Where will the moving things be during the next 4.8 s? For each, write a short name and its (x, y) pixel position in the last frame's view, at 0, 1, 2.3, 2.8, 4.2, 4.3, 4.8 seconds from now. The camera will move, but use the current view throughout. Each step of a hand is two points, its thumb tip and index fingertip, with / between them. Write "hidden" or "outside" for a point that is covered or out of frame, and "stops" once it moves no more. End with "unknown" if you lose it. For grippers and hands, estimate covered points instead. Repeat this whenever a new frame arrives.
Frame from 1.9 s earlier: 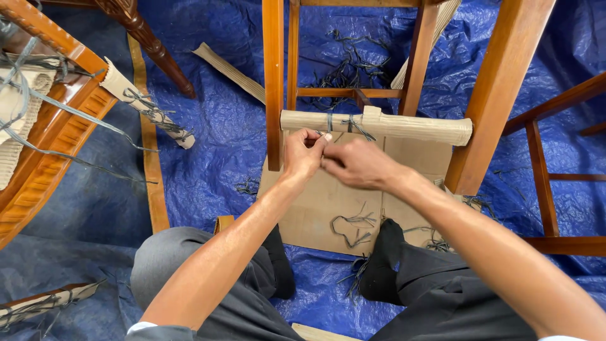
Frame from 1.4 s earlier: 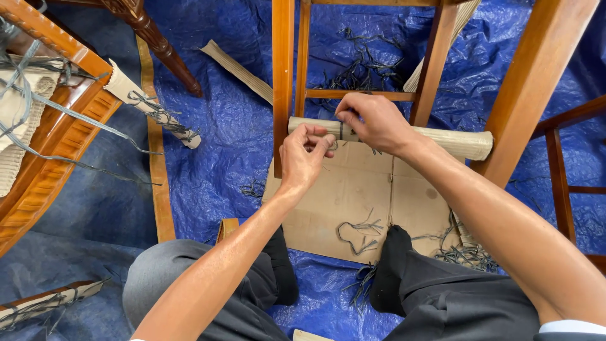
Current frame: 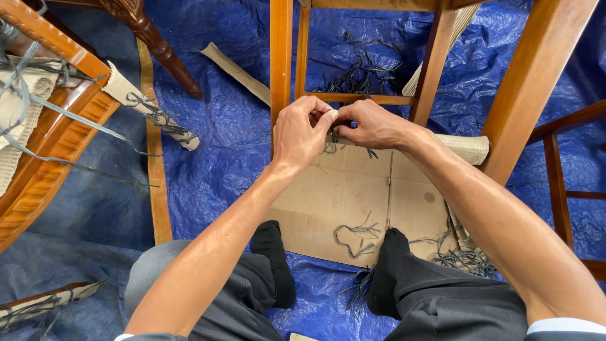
left hand: (335, 111)/(328, 114) (324, 124)/(326, 123) (332, 148)/(328, 148) (331, 149)/(326, 151) (327, 124)/(320, 130) (326, 122)/(319, 128) (332, 129)/(326, 121)
right hand: (338, 129)/(332, 127) (334, 125)/(343, 133) (349, 111)/(355, 110) (346, 111)/(363, 118) (331, 118)/(337, 119) (331, 121)/(337, 120) (333, 122)/(337, 125)

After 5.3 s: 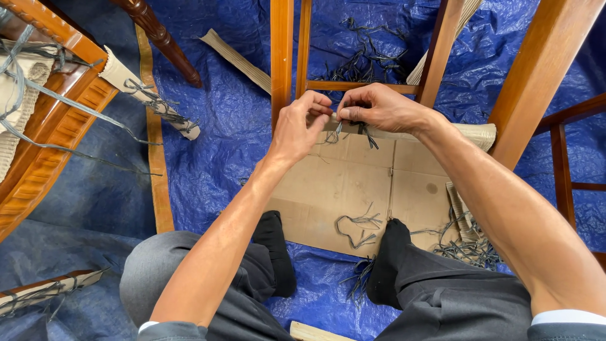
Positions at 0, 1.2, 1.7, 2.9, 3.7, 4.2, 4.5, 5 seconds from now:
dark grey tying string: (352, 224) (352, 224) (352, 224) (356, 219) (309, 152) (316, 115) (314, 131) (313, 119)
left hand: (328, 114)/(328, 103) (337, 118)/(336, 112) (334, 119)/(331, 115) (311, 96)/(314, 84) (323, 106)/(313, 97) (321, 105)/(321, 97) (317, 104)/(314, 102) (311, 125)/(311, 114)
right hand: (341, 115)/(341, 120) (349, 121)/(351, 113) (356, 121)/(358, 115) (343, 230)/(347, 230) (319, 128)/(317, 128) (320, 133)/(315, 135) (313, 151)/(307, 152) (331, 113)/(327, 125)

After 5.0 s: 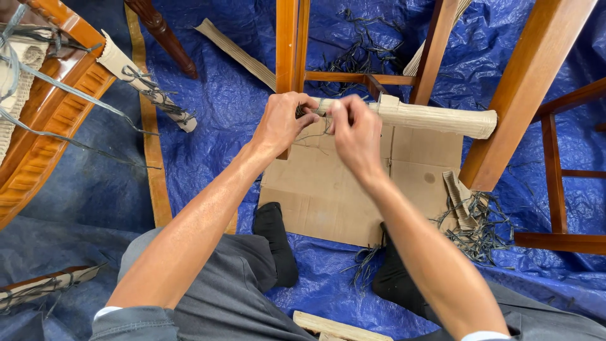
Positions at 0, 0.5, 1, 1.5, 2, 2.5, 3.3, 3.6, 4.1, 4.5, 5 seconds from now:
dark grey tying string: (319, 108) (335, 88) (331, 109) (322, 110) (315, 110) (313, 110) (326, 107) (326, 108) (321, 105) (315, 103) (319, 109)
left hand: (314, 116)/(314, 105) (330, 121)/(329, 109) (324, 118)/(323, 114) (317, 110)/(307, 111) (315, 125)/(305, 131) (314, 121)/(304, 128) (315, 130)/(311, 128) (313, 140)/(320, 148) (305, 119)/(303, 127) (311, 86)/(305, 92) (312, 109)/(316, 95)
right hand: (335, 103)/(331, 115) (332, 59)/(340, 67) (324, 131)/(334, 111) (315, 132)/(308, 146) (296, 148)/(293, 156) (325, 109)/(316, 95) (328, 82)/(329, 89) (324, 85)/(326, 95) (323, 80)/(326, 88) (316, 107)/(317, 106) (319, 104)/(319, 108)

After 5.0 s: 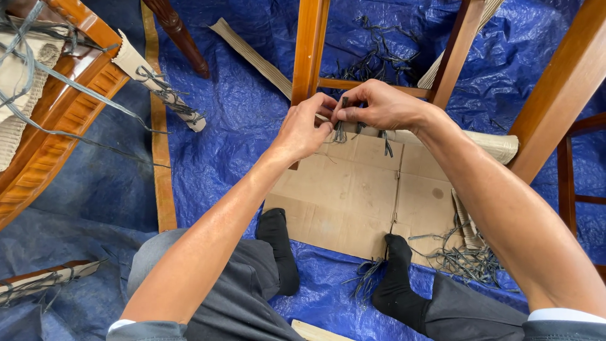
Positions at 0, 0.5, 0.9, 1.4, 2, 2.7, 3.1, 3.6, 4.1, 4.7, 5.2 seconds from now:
left hand: (330, 121)/(335, 107) (335, 118)/(337, 112) (328, 128)/(323, 130) (330, 122)/(325, 124) (338, 115)/(335, 112) (341, 119)/(337, 115) (341, 118)/(336, 114) (334, 116)/(332, 111) stops
right hand: (338, 117)/(337, 120) (346, 121)/(347, 114) (354, 100)/(354, 100) (346, 114)/(349, 105) (340, 127)/(343, 123) (347, 120)/(353, 122) (348, 114)/(353, 120) (340, 121)/(339, 121) (339, 122)/(337, 123) (337, 124)/(336, 125) (351, 141)/(357, 142)

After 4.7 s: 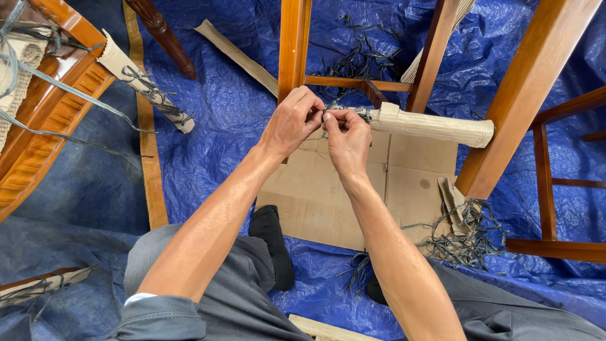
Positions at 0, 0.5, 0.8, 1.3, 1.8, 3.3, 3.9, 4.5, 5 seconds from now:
dark grey tying string: (325, 113) (330, 118) (344, 108) (409, 94) stops
dark grey plastic twine piece: (419, 224) (419, 224) (419, 224) (419, 224) (436, 192) (414, 141) (443, 106) (452, 107) (451, 102)
left hand: (319, 115)/(317, 108) (318, 108)/(318, 104) (325, 105)/(329, 96) (349, 90)/(351, 86) (373, 142)/(378, 134) (440, 93)/(419, 103) (440, 82)/(437, 79) (432, 112)/(442, 104) (433, 92)/(435, 95)
right hand: (327, 114)/(326, 115) (341, 131)/(347, 132) (378, 209)/(381, 202) (531, 173)/(530, 173) (423, 185)/(430, 176) (418, 114)/(419, 114) (436, 136)/(430, 143) (439, 62)/(428, 78) (443, 115)/(433, 133)

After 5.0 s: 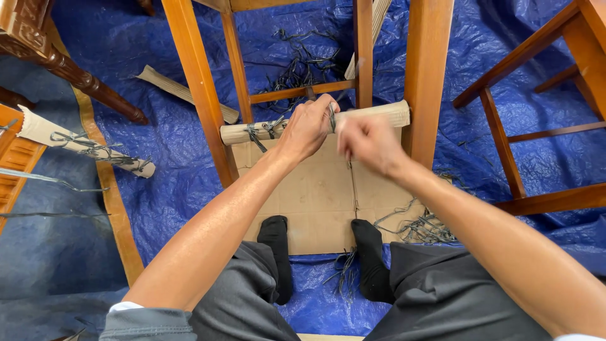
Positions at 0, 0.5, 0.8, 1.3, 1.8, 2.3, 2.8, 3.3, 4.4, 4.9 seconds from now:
dark grey plastic twine piece: (332, 117) (343, 113) (344, 114) (330, 119) (335, 109) (319, 115) (312, 111) (324, 117) stops
left hand: (330, 104)/(335, 105) (331, 103)/(330, 103) (333, 104)/(330, 105) (322, 88)/(328, 91) (329, 120)/(330, 117) (322, 116)/(321, 113) (313, 97)/(310, 95) (299, 108)/(294, 108) (326, 116)/(326, 99) (328, 118)/(319, 117)
right hand: (343, 124)/(344, 142) (333, 138)/(330, 145) (328, 138)/(334, 135) (336, 148)/(333, 160) (342, 105)/(340, 125) (326, 120)/(325, 117) (320, 121)/(318, 118) (328, 106)/(323, 118) (338, 115)/(331, 107) (333, 113)/(337, 110)

